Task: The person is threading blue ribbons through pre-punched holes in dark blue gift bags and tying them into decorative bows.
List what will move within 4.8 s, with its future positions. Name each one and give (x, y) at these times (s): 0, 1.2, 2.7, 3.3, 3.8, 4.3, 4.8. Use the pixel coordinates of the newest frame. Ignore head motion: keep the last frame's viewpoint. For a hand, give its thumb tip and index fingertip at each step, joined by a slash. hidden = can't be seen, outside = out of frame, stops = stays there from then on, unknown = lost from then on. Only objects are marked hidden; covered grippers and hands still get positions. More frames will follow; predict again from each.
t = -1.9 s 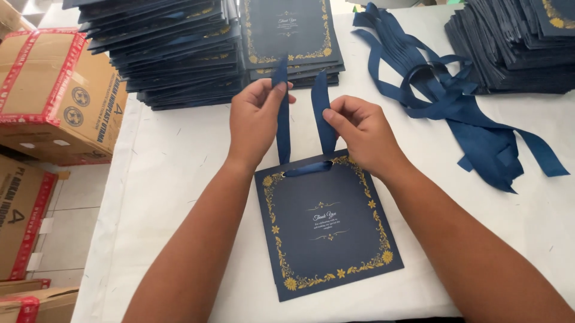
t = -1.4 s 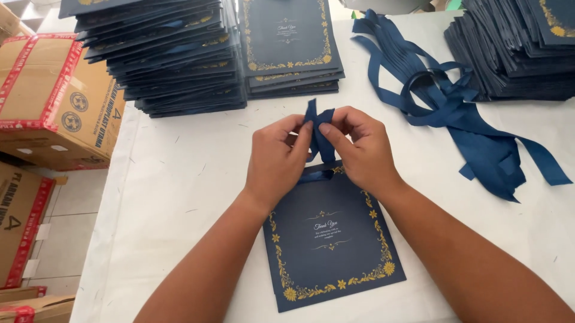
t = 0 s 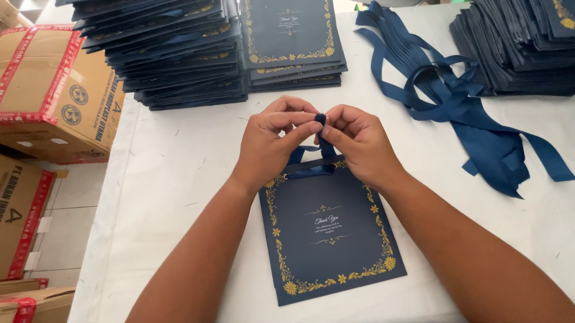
dark blue gift bag with gold border: (331, 229) (334, 204) (318, 219) (326, 218) stops
blue satin ribbon: (320, 139) (304, 122) (300, 133) (301, 136) (306, 136) stops
left hand: (321, 126)/(321, 113) (278, 94)/(282, 94) (284, 138)/(303, 72) (298, 140)/(287, 70) (302, 136)/(314, 93) (300, 135)/(281, 86) (304, 143)/(316, 91)
right hand: (319, 125)/(317, 127) (315, 123)/(307, 108) (314, 129)/(314, 143) (312, 137)/(311, 142) (315, 140)/(311, 145) (316, 132)/(318, 140) (314, 143)/(313, 150)

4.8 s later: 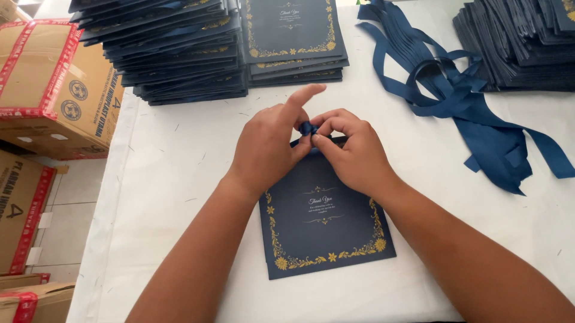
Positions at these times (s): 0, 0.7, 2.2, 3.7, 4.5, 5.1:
blue satin ribbon: (307, 131) (315, 125) (317, 127) (316, 123) (324, 134) (326, 133)
left hand: (305, 137)/(317, 84) (310, 127)/(307, 78) (313, 111)/(320, 111) (311, 108)/(311, 105) (325, 130)/(332, 128) (326, 135)/(329, 139)
right hand: (315, 138)/(314, 144) (322, 124)/(320, 136) (325, 124)/(333, 114) (321, 120)/(312, 132) (326, 111)/(320, 111) (337, 119)/(342, 108)

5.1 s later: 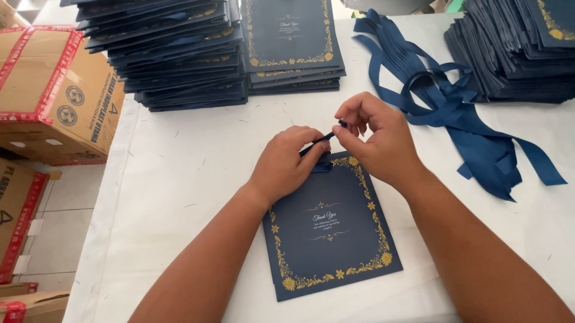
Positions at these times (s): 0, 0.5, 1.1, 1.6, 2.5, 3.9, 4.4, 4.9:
dark blue gift bag with gold border: (329, 224) (330, 224) (396, 203) (415, 303) (389, 285) (343, 205) (339, 214) (343, 214)
blue satin ribbon: (323, 141) (326, 142) (494, 177) outside (379, 258) hidden hidden hidden
blue satin ribbon: (438, 115) (438, 115) (438, 115) (438, 115) (438, 115) (438, 115) (421, 90) (394, 143)
left hand: (324, 143)/(326, 147) (325, 141)/(330, 138) (313, 219)/(320, 235) outside/(349, 319) outside/(353, 249) (321, 182)/(297, 125) (356, 249)/(366, 191) (347, 187)/(342, 148)
right hand: (335, 128)/(339, 118) (342, 135)/(339, 130) (562, 172)/(543, 119) (407, 289)/(399, 278) outside/(420, 272) (349, 228)/(364, 202) (414, 82)/(421, 85) (339, 189)/(336, 178)

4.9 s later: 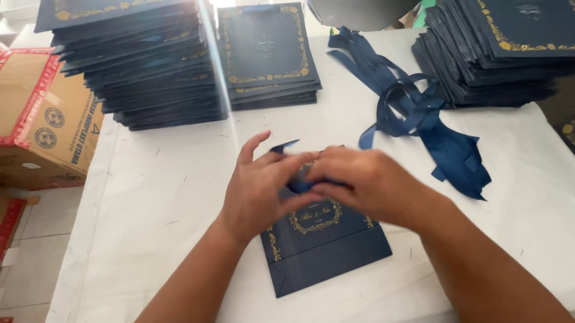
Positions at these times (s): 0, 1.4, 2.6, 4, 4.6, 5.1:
blue satin ribbon: (364, 148) (393, 151) (391, 155) stops
left hand: (324, 193)/(316, 156) (304, 164)/(301, 140) (302, 164)/(302, 156) (293, 154)/(301, 161) (299, 159)/(307, 189) (300, 167)/(303, 195)
right hand: (314, 195)/(311, 185) (311, 167)/(312, 142) (311, 161)/(308, 163) (312, 165)/(307, 165) (310, 167)/(308, 168) (306, 170)/(306, 172)

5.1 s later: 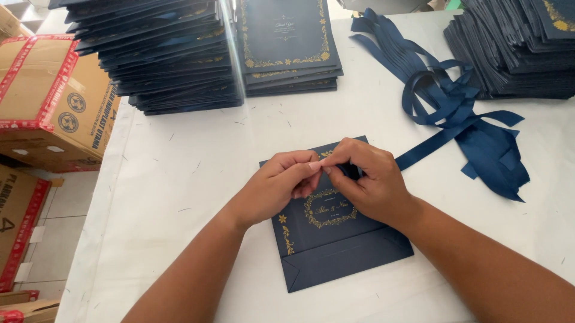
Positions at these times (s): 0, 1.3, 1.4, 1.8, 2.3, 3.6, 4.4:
dark blue gift bag with gold border: (337, 215) (337, 215) (337, 215) (334, 219) (324, 240) (332, 247) (334, 247)
blue satin ribbon: (420, 151) (421, 152) (421, 153) (426, 148) (423, 158) (423, 154) (347, 160)
left hand: (318, 159)/(320, 189) (314, 162)/(311, 179) (315, 161)/(313, 175) (327, 188)/(318, 137) (304, 183)/(319, 172) (307, 175)/(314, 134) (333, 180)/(328, 166)
right hand: (324, 162)/(324, 164) (318, 161)/(315, 159) (321, 160)/(319, 158) (343, 158)/(343, 158) (326, 176)/(333, 179) (323, 188)/(319, 153) (321, 176)/(306, 166)

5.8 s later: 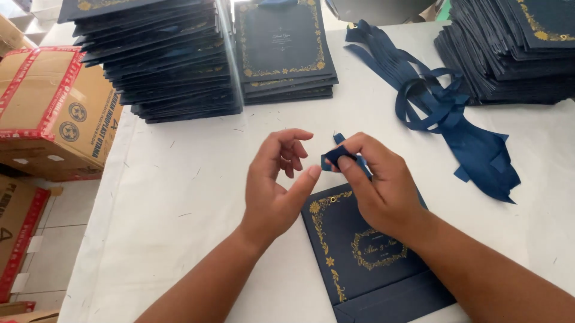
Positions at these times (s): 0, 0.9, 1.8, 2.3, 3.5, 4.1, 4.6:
left hand: (315, 165)/(310, 140) (323, 163)/(322, 159) (317, 163)/(320, 160) (309, 159)/(316, 158) (319, 162)/(320, 159) (319, 163)/(319, 157) (337, 192)/(326, 172)
right hand: (343, 156)/(329, 159) (329, 160)/(328, 157) (329, 162)/(324, 160) (329, 168)/(323, 166) (328, 163)/(327, 159) (324, 158)/(323, 160) (353, 153)/(350, 156)

